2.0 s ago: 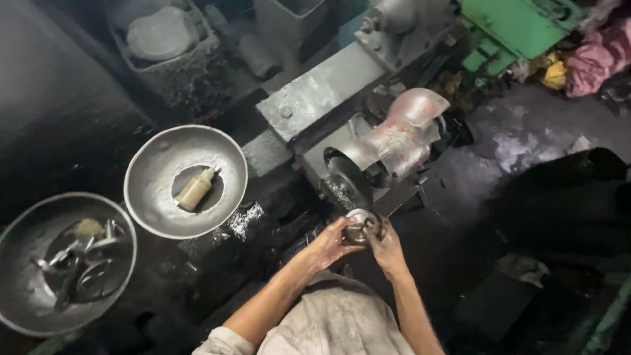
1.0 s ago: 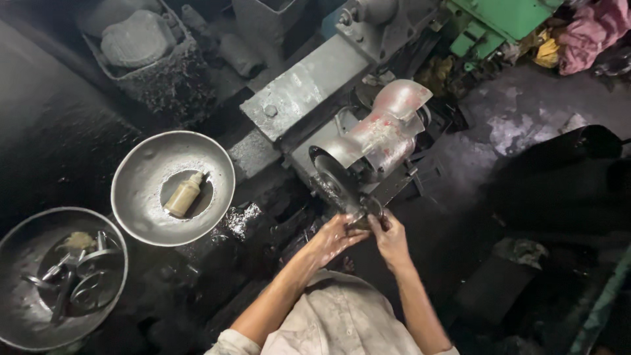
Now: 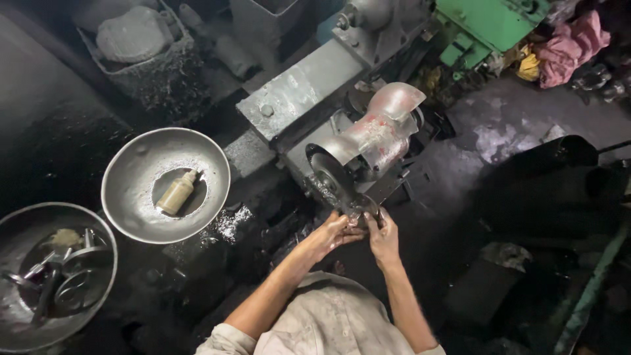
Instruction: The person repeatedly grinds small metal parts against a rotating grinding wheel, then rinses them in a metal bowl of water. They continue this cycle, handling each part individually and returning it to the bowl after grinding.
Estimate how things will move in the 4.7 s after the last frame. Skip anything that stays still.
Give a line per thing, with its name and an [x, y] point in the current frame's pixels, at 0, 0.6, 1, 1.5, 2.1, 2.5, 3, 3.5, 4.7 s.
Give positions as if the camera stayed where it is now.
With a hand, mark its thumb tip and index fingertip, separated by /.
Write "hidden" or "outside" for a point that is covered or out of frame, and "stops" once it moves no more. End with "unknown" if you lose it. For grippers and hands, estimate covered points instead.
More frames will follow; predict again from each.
shiny metal disc with a shaft: [363, 213] [342, 214] [343, 216] [342, 213] [342, 214] [347, 218] [343, 208] [349, 219] [342, 212]
left hand: [347, 216]/[355, 213] [329, 214]/[342, 217] [328, 208]/[340, 207] [327, 203]/[341, 208] [324, 201]/[341, 204] [332, 216]/[348, 224] [328, 204]/[342, 208] [330, 209]/[353, 221] [326, 199]/[345, 208]
right hand: [366, 214]/[365, 207] [350, 214]/[348, 210] [352, 217]/[350, 212] [350, 213]/[349, 205] [355, 213]/[356, 205] [356, 225]/[357, 216] [351, 213]/[351, 203] [358, 222]/[362, 204] [351, 208]/[353, 194]

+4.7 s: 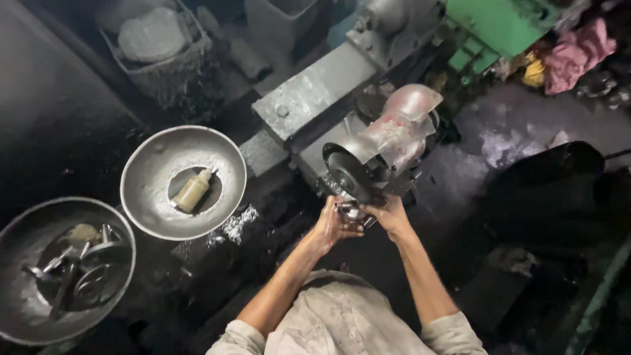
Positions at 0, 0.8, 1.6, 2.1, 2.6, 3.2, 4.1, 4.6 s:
shiny metal disc with a shaft: [353, 212] [360, 217] [355, 219] [351, 216] [370, 217] [355, 214] stops
left hand: [338, 198]/[356, 208] [345, 203]/[365, 212] [344, 207]/[364, 214] [336, 202]/[358, 212] [359, 216]/[371, 217] [344, 205]/[363, 213] [338, 211]/[352, 214] [342, 206]/[356, 211]
right hand: [362, 208]/[364, 194] [367, 224]/[367, 210] [365, 219]/[366, 208] [361, 218]/[359, 202] [376, 221]/[376, 205] [364, 214]/[363, 201] [362, 223]/[361, 209] [365, 218]/[364, 210]

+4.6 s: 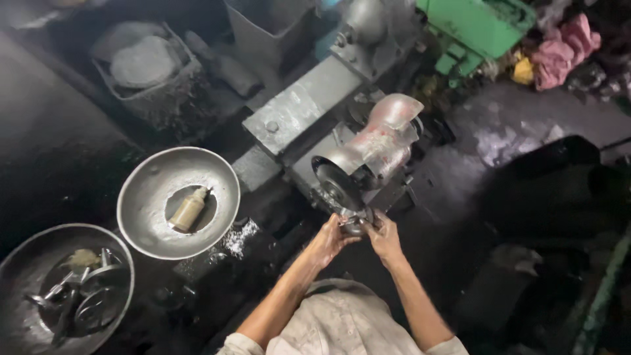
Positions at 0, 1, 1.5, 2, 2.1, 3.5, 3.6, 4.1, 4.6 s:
shiny metal disc with a shaft: [355, 222] [349, 220] [365, 220] [354, 215] [357, 215] [354, 217] [355, 217] [355, 217] [373, 219]
left hand: [339, 212]/[354, 216] [338, 210]/[355, 214] [353, 219]/[363, 218] [340, 201]/[353, 206] [340, 203]/[356, 210] [322, 213]/[336, 228] [321, 211]/[338, 224] [324, 211]/[354, 211] [341, 214]/[362, 226]
right hand: [363, 223]/[362, 214] [358, 222]/[358, 206] [373, 231]/[371, 218] [365, 214]/[364, 209] [369, 219]/[367, 210] [357, 223]/[360, 213] [356, 222]/[359, 215] [355, 222]/[361, 217] [373, 225]/[381, 213]

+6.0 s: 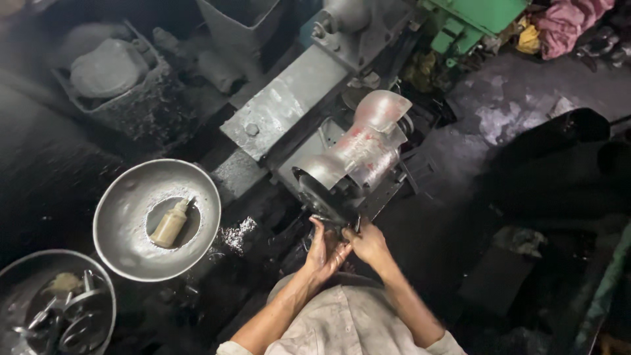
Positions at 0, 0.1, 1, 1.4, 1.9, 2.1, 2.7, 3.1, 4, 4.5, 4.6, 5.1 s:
shiny metal disc with a shaft: [346, 226] [349, 226] [367, 238] [346, 226] [349, 227] [357, 225] [378, 243] [351, 227] [382, 234] [359, 234] [353, 230] [358, 227]
left hand: [312, 218]/[349, 220] [315, 218]/[352, 221] [330, 234]/[366, 233] [308, 219]/[343, 217] [313, 217]/[350, 216] [322, 219]/[358, 220] [344, 242]/[373, 235] [314, 228]/[343, 221] [354, 224]/[375, 232] [320, 231]/[357, 228] [313, 226]/[353, 224] [320, 217]/[361, 224]
right hand: [345, 231]/[357, 214] [348, 232]/[359, 216] [360, 255]/[373, 224] [344, 234]/[347, 222] [348, 236]/[353, 221] [355, 237]/[361, 220] [375, 259]/[395, 233] [350, 235]/[353, 221] [379, 241]/[389, 225] [354, 243]/[358, 227] [350, 236]/[355, 225] [355, 234]/[365, 215]

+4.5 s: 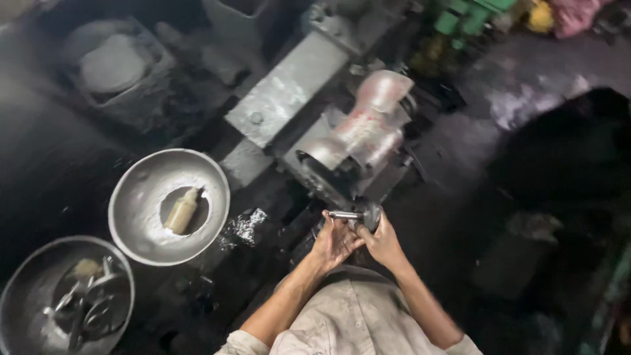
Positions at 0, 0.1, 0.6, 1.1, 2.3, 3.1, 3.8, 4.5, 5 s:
shiny metal disc with a shaft: [364, 216] [358, 213] [362, 210] [386, 220] [374, 216] [348, 208] [389, 218] [350, 208] [375, 218]
left hand: [324, 213]/[361, 210] [318, 209]/[357, 207] [325, 201]/[366, 208] [347, 215]/[384, 216] [341, 210]/[372, 214] [313, 204]/[348, 198] [356, 213]/[381, 211] [317, 202]/[345, 196] [343, 210]/[368, 213]
right hand: [358, 225]/[363, 210] [355, 220]/[360, 209] [360, 217]/[370, 199] [379, 233]/[397, 207] [368, 226]/[376, 213] [352, 215]/[352, 203] [383, 232]/[399, 207] [352, 214]/[357, 202] [368, 230]/[382, 207]

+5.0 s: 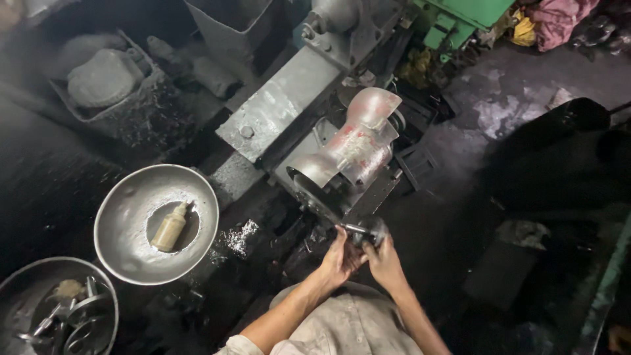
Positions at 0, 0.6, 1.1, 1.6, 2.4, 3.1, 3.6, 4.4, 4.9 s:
shiny metal disc with a shaft: [371, 232] [349, 223] [365, 229] [367, 238] [381, 232] [350, 220] [374, 228] [347, 223] [372, 229]
left hand: [338, 225]/[363, 227] [311, 224]/[347, 216] [332, 220]/[364, 223] [336, 230]/[365, 230] [347, 223]/[375, 225] [313, 215]/[349, 212] [341, 221]/[369, 222] [313, 220]/[345, 213] [341, 221]/[366, 222]
right hand: [364, 244]/[377, 220] [349, 231]/[347, 228] [363, 234]/[364, 229] [362, 249]/[363, 226] [374, 244]/[378, 228] [345, 230]/[352, 214] [370, 240]/[381, 221] [346, 229]/[355, 218] [364, 241]/[373, 223]

